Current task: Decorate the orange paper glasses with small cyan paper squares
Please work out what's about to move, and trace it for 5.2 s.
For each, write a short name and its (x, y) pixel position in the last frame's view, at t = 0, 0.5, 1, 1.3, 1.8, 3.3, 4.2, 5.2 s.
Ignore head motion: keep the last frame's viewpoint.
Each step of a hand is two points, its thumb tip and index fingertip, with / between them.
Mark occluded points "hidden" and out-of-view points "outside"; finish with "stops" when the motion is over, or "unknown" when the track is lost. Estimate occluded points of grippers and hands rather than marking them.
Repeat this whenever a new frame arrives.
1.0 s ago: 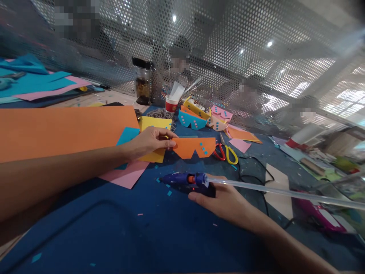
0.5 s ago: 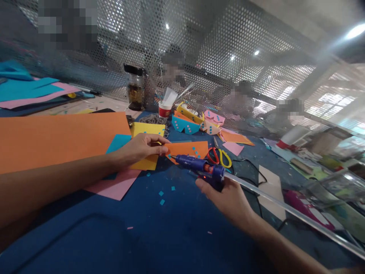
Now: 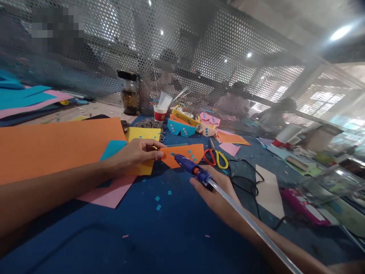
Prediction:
right hand: (193, 180)/(192, 173) (191, 182)/(191, 174) (190, 181)/(191, 174) (189, 179)/(191, 173) (188, 179)/(190, 173) (192, 182)/(197, 183) (191, 182)/(196, 182) (192, 181)/(198, 184)

